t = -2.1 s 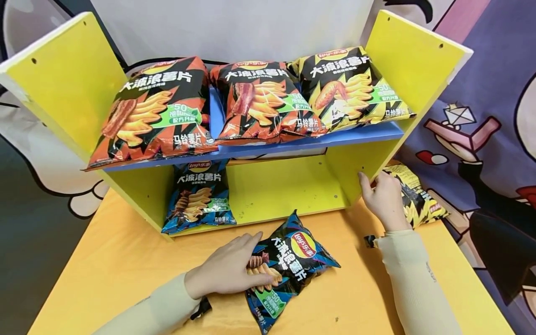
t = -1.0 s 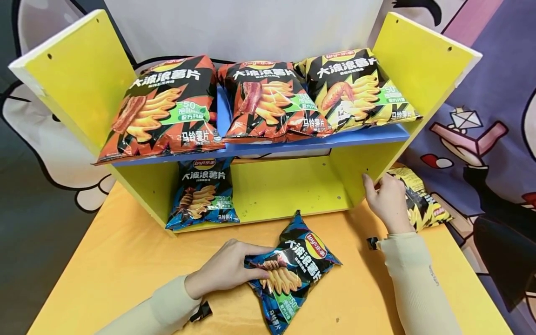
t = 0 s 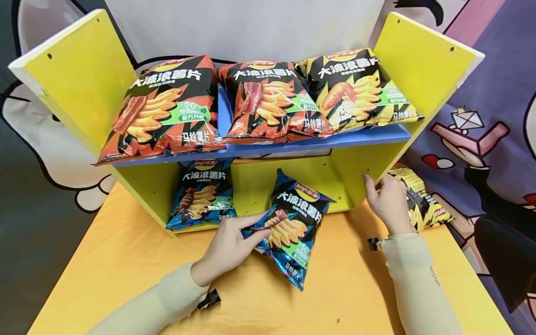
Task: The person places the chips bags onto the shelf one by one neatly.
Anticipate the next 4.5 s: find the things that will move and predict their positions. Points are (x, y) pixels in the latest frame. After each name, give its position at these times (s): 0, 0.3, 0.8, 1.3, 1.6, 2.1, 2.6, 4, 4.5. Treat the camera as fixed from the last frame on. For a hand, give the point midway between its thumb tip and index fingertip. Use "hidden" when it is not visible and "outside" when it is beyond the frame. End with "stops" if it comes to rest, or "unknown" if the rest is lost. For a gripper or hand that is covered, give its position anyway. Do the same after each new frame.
blue and black chips bag: (291, 224) (284, 204) (272, 188) (265, 186) (262, 186) stops
left hand: (271, 222) (266, 204) (260, 185) (251, 181) (254, 185) (253, 189) (253, 192) (169, 201) (126, 189)

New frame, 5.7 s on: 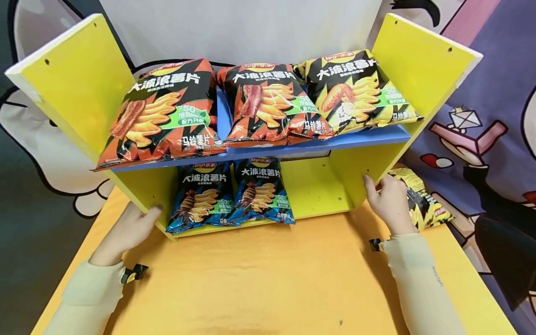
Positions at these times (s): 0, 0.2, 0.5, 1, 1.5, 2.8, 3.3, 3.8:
yellow and black chips bag: (416, 199) (416, 199) (409, 205) (405, 202) (406, 201) hidden hidden (428, 216)
right hand: (368, 181) (366, 182) (376, 185) (420, 182) (419, 189) unknown

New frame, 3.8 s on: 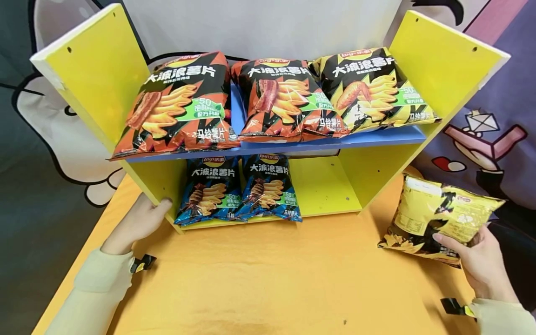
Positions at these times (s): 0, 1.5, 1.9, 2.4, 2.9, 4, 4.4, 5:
yellow and black chips bag: (439, 220) (333, 268) (338, 267) (338, 267) (337, 267) (348, 265) (353, 266) (354, 269)
right hand: (447, 222) (343, 269) (350, 269) (359, 278) (362, 270) (367, 272) (375, 281) (386, 283)

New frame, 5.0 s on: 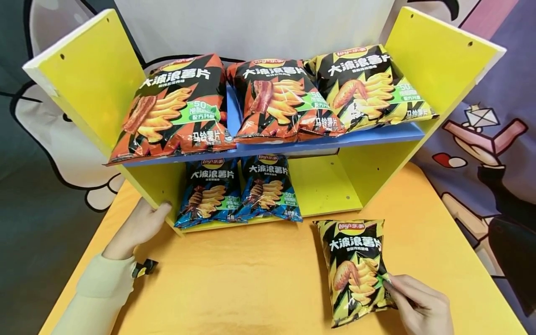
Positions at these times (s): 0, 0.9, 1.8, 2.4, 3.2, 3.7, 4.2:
yellow and black chips bag: (355, 268) (337, 206) (323, 182) (323, 182) (325, 180) (325, 181) hidden
right hand: (388, 281) (366, 214) (346, 179) (344, 184) (350, 178) (350, 183) unknown

